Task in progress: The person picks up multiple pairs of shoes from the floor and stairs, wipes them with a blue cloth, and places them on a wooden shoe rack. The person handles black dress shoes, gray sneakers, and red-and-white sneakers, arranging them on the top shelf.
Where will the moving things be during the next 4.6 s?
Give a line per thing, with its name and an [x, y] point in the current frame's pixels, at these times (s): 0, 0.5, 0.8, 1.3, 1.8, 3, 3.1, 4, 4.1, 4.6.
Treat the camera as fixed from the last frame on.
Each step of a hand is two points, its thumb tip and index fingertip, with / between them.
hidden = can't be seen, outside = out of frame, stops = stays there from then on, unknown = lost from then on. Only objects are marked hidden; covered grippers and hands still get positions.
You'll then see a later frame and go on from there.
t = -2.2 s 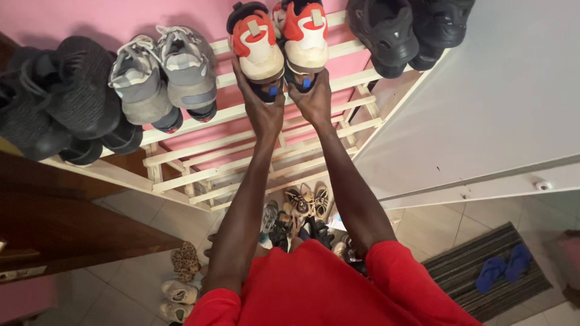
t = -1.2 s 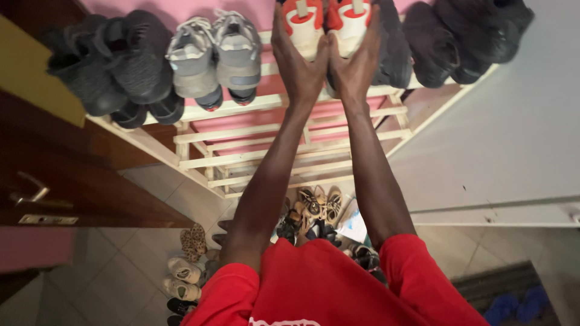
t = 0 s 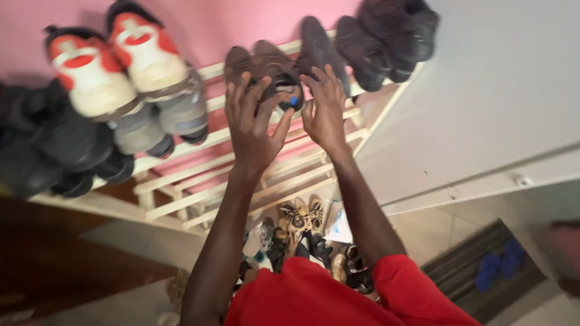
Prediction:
black chunky sneaker: [322, 53] [348, 43] [389, 29] [398, 32] [389, 37] [382, 40] stops
brown sneaker with blue heel tab (left shoe): [240, 72] [259, 77] [256, 69] [296, 62] [311, 57] [314, 62] [316, 59] [311, 62] [308, 62] [302, 64]
brown sneaker with blue heel tab (right shoe): [279, 74] [303, 65] [300, 64] [338, 61] [356, 54] [350, 56] [352, 54] [345, 55] [345, 54] [337, 57]
left hand: [288, 111]/[278, 94] [320, 113]/[307, 79] [303, 109]/[290, 82] [333, 102]/[329, 85] [356, 95]/[347, 62] [340, 92]/[302, 59] [342, 90]/[303, 58] [333, 104]/[315, 67] [330, 107]/[313, 71] [326, 103]/[307, 68]
right hand: [309, 102]/[304, 77] [353, 85]/[366, 46] [383, 45]/[418, 18] [389, 41]/[422, 18] [383, 54]/[417, 27] [341, 91]/[367, 79] [339, 93]/[367, 80] [340, 93]/[364, 78] [337, 94]/[365, 76] [330, 93]/[359, 76]

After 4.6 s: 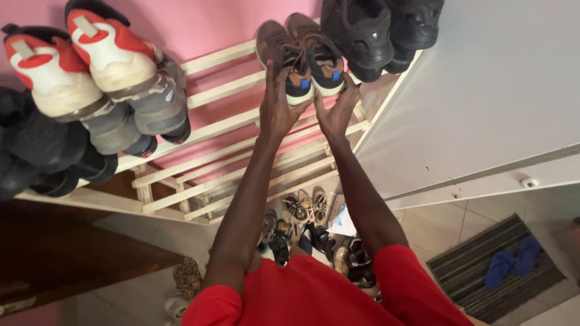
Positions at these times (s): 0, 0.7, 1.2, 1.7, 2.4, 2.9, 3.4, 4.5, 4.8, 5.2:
red-and-white sneaker (left shoe): [51, 75] [51, 75] [46, 53] [227, 23] [290, 26] [288, 30] [282, 38] [283, 29] [286, 36] [293, 32]
red-and-white sneaker (right shoe): [111, 53] [111, 53] [115, 31] [315, 3] [332, 15] [334, 23] [332, 24] [336, 14] [333, 22] [343, 19]
brown sneaker with blue heel tab (left shoe): [284, 62] [296, 77] stops
brown sneaker with blue heel tab (right shoe): [318, 54] [330, 70] stops
left hand: [312, 103]/[289, 65] [68, 52]/outside [75, 56]/[20, 37] [252, 34]/[190, 3] [314, 45]/[276, 11] [324, 57]/[256, 16] [312, 85]/[263, 57] [319, 79]/[258, 45] [321, 74]/[264, 39] [325, 75]/[276, 34]
right hand: [317, 91]/[347, 72] [102, 71]/outside [99, 64]/[118, 8] [310, 29]/outside [326, 40]/outside [324, 47]/[360, 23] [323, 55]/[359, 39] [330, 61]/[344, 42] [330, 53]/[362, 26] [337, 52]/[368, 35]

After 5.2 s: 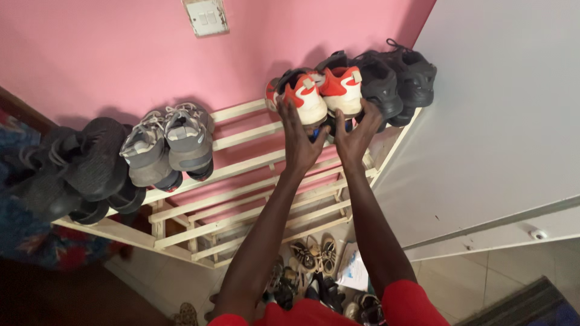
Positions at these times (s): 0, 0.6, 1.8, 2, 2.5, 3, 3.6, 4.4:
red-and-white sneaker (left shoe): [301, 98] [298, 99] [285, 100] stops
red-and-white sneaker (right shoe): [341, 88] [336, 89] [327, 86] stops
gray sneaker with white laces (left shoe): [147, 151] [147, 151] [147, 151] [147, 151] [139, 151] [102, 142] outside outside
gray sneaker with white laces (right shoe): [189, 138] [189, 138] [189, 138] [189, 138] [178, 138] [152, 114] [63, 151] [64, 150]
left hand: [328, 130]/[287, 99] [281, 105]/[267, 98] [185, 172]/[165, 163] [152, 168]/[117, 159] [147, 159]/[136, 142] [104, 156]/[94, 148] outside outside
right hand: [337, 112]/[362, 99] [333, 111]/[358, 102] [215, 163]/[228, 134] [175, 164]/[195, 124] [168, 152]/[189, 123] [153, 138]/[173, 110] [51, 161]/[90, 128] [78, 151]/[94, 129]

